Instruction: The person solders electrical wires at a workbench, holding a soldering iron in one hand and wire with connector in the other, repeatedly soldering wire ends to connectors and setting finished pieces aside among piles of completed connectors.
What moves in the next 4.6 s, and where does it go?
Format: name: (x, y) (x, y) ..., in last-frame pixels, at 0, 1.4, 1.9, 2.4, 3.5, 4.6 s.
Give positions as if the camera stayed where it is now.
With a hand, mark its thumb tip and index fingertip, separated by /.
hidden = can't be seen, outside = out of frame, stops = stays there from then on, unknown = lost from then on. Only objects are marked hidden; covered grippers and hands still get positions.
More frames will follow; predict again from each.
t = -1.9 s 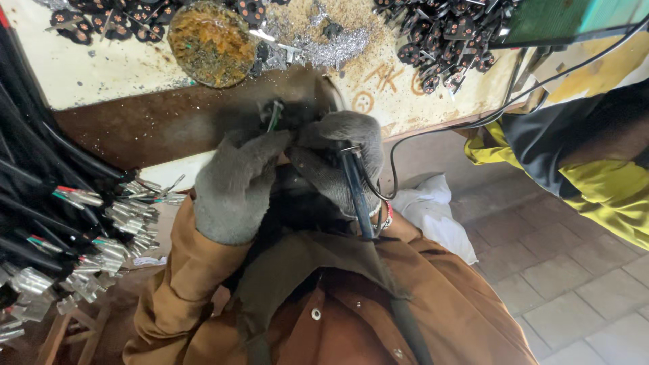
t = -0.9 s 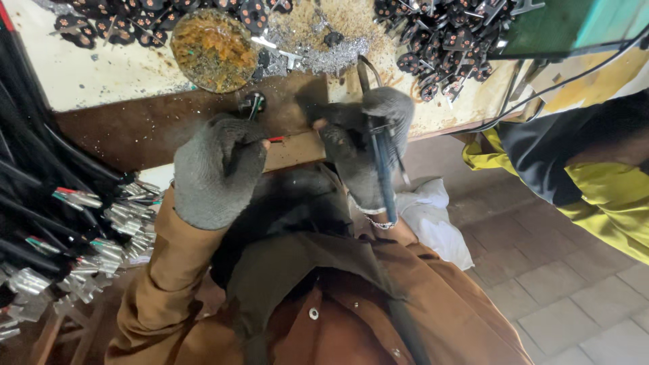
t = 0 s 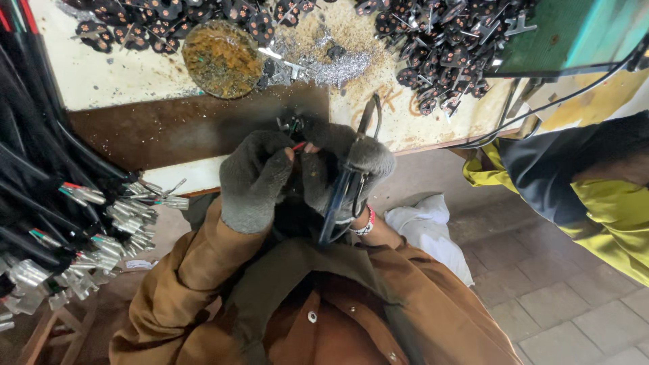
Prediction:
soldering iron with blue handle: (349, 170) (337, 158) (331, 160) (348, 184) (331, 186) (361, 183)
black cable with red and green wires: (294, 149) (281, 134) (281, 132) hidden hidden hidden
left hand: (288, 155)/(287, 156) (272, 150)/(278, 131) (275, 144)/(271, 131) (273, 139)/(277, 125) (283, 151)/(277, 135) (286, 145)/(279, 136)
right hand: (315, 156)/(316, 145) (311, 143)/(324, 136) (302, 154)/(315, 133) (307, 171)/(316, 151) (316, 174)/(315, 174) (317, 165)/(328, 160)

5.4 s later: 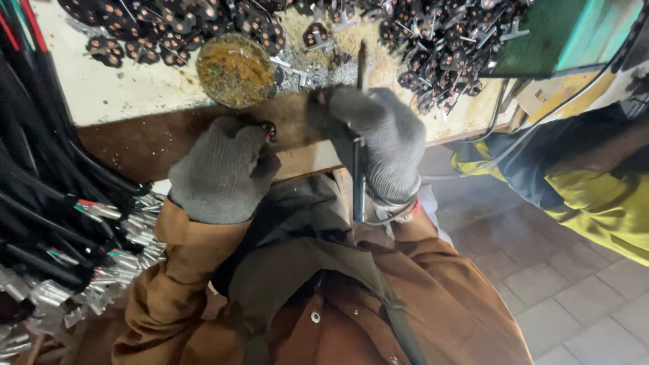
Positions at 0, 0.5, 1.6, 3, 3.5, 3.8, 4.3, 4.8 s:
soldering iron with blue handle: (359, 140) (326, 168) (371, 142) (355, 202) (370, 171) (356, 167) (357, 174) (362, 166)
black cable with red and green wires: hidden (260, 131) (274, 183) hidden hidden hidden hidden hidden
round black connector with metal tab: (268, 130) (264, 125) (295, 174) hidden hidden hidden hidden hidden
black cable with red and green wires: hidden hidden hidden (109, 244) (285, 173) (276, 170) (278, 171) (275, 162)
left hand: (265, 151)/(260, 135) (266, 148)/(256, 143) (255, 195)/(247, 168) (256, 213)/(249, 195) (273, 185)/(269, 178) (275, 178)/(272, 166) (272, 180)/(266, 168) (268, 180)/(262, 169)
right hand: (317, 112)/(329, 95) (318, 139)/(318, 107) (342, 129)/(350, 131) (318, 152)/(330, 140) (340, 165)/(344, 150) (319, 158)/(323, 154) (302, 177)/(316, 158) (315, 168)/(318, 143)

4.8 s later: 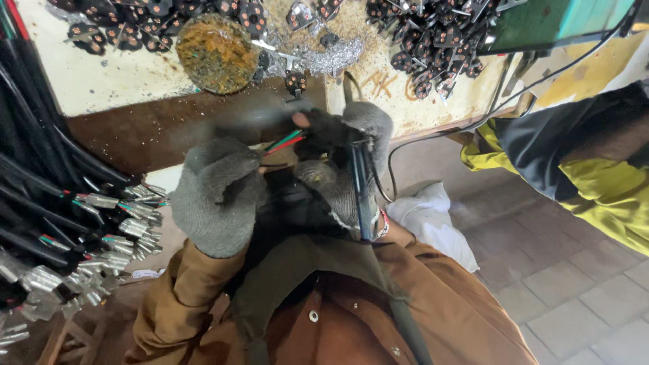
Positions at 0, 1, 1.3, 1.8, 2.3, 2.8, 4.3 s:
soldering iron with blue handle: (358, 154) (328, 181) (356, 156) (361, 152) (346, 139) (341, 151) (334, 172)
black cable with red and green wires: (268, 152) (269, 163) (285, 168) (288, 161) (191, 104) (264, 127) (270, 119)
round black connector with metal tab: (295, 82) (295, 82) (295, 82) (295, 82) (289, 100) (276, 114) (277, 113)
left hand: (262, 171)/(254, 158) (267, 171)/(261, 161) (282, 174)/(278, 168) (278, 168)/(273, 162) (205, 97)/(193, 99) (263, 137)/(262, 123) (272, 143)/(275, 123)
right hand: (310, 158)/(312, 132) (286, 176)/(310, 153) (297, 170)/(307, 141) (307, 158)/(333, 135) (294, 120)/(311, 98) (315, 149)/(319, 123) (309, 164)/(313, 149)

